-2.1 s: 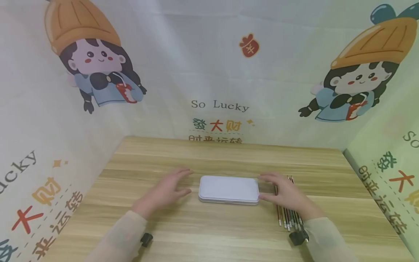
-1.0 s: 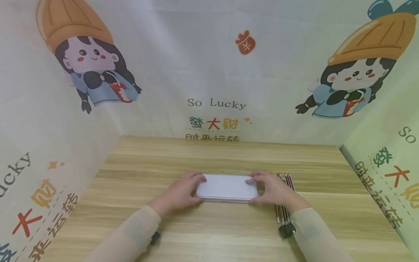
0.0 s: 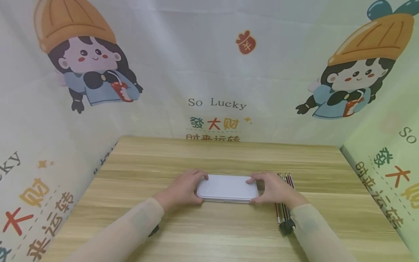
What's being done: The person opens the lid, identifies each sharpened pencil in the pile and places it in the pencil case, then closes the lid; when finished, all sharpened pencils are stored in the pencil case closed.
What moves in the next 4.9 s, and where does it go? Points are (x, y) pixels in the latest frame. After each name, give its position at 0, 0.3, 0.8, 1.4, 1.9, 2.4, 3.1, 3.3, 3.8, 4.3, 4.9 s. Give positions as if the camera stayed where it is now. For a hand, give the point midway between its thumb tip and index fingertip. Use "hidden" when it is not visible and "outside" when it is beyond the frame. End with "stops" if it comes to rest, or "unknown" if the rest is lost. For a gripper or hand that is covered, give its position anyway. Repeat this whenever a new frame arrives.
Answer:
right hand: (241, 188) (241, 187) (241, 188) (241, 185) (241, 178) (242, 172) (244, 170) (244, 169) (246, 163) (246, 160) (244, 157)

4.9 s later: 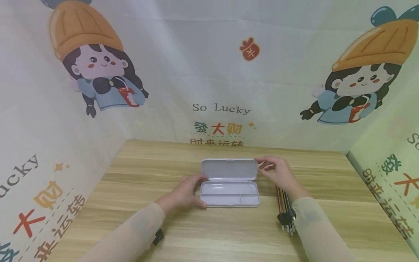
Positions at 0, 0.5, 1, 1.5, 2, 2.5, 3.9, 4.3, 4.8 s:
right hand: (248, 162) (247, 161) (247, 161) (257, 165) (268, 171) (282, 179) (287, 186) stops

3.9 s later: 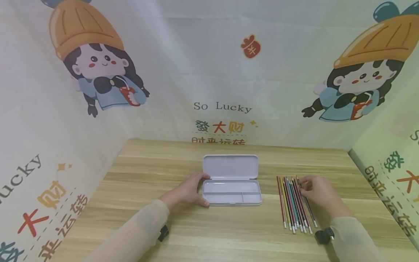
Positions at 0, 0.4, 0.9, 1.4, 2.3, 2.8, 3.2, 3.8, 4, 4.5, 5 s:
gray striped pencil: (307, 202) (306, 201) (307, 198) (303, 193) (277, 187) (262, 186) (249, 185) (233, 186) (229, 186) (224, 189) (230, 189)
right hand: (289, 184) (289, 183) (288, 182) (284, 179) (263, 181) (247, 182) (237, 182) (223, 183) (220, 183) stops

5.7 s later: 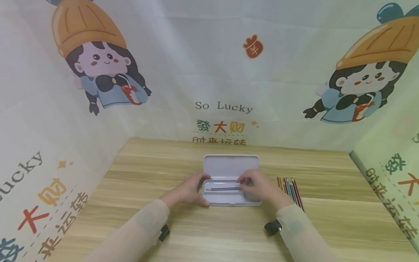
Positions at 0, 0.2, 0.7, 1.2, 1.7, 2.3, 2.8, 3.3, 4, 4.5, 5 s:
dark blue pencil: hidden hidden hidden hidden hidden hidden hidden (302, 203) (300, 203) (298, 199) (294, 198)
right hand: (232, 181) (236, 181) (249, 180) (267, 180) (279, 183) (284, 187) (283, 187) (282, 187) (281, 186) (278, 184) (273, 184)

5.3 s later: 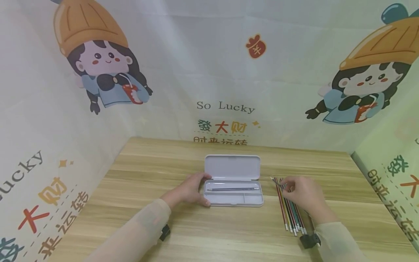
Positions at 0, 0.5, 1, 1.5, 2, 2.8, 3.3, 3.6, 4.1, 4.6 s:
dark blue pencil: (289, 194) (278, 190) (267, 190) (256, 190) (242, 187) (230, 187) (227, 188) (233, 188) stops
right hand: (272, 184) (266, 186) (257, 186) (247, 185) (235, 183) (223, 183) (220, 184) (221, 183) (229, 180) (244, 182)

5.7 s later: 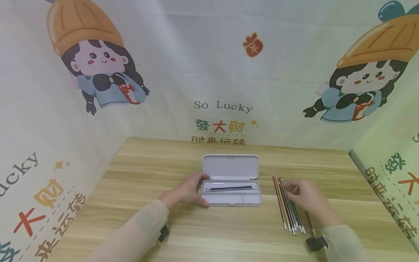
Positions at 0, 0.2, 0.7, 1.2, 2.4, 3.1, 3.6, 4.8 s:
red sharpened pencil: hidden hidden (298, 207) (300, 207) (289, 197) (273, 191) (258, 188) (231, 184)
right hand: (274, 186) (278, 187) (280, 190) (279, 188) (274, 188) (262, 187) (249, 184) (224, 181)

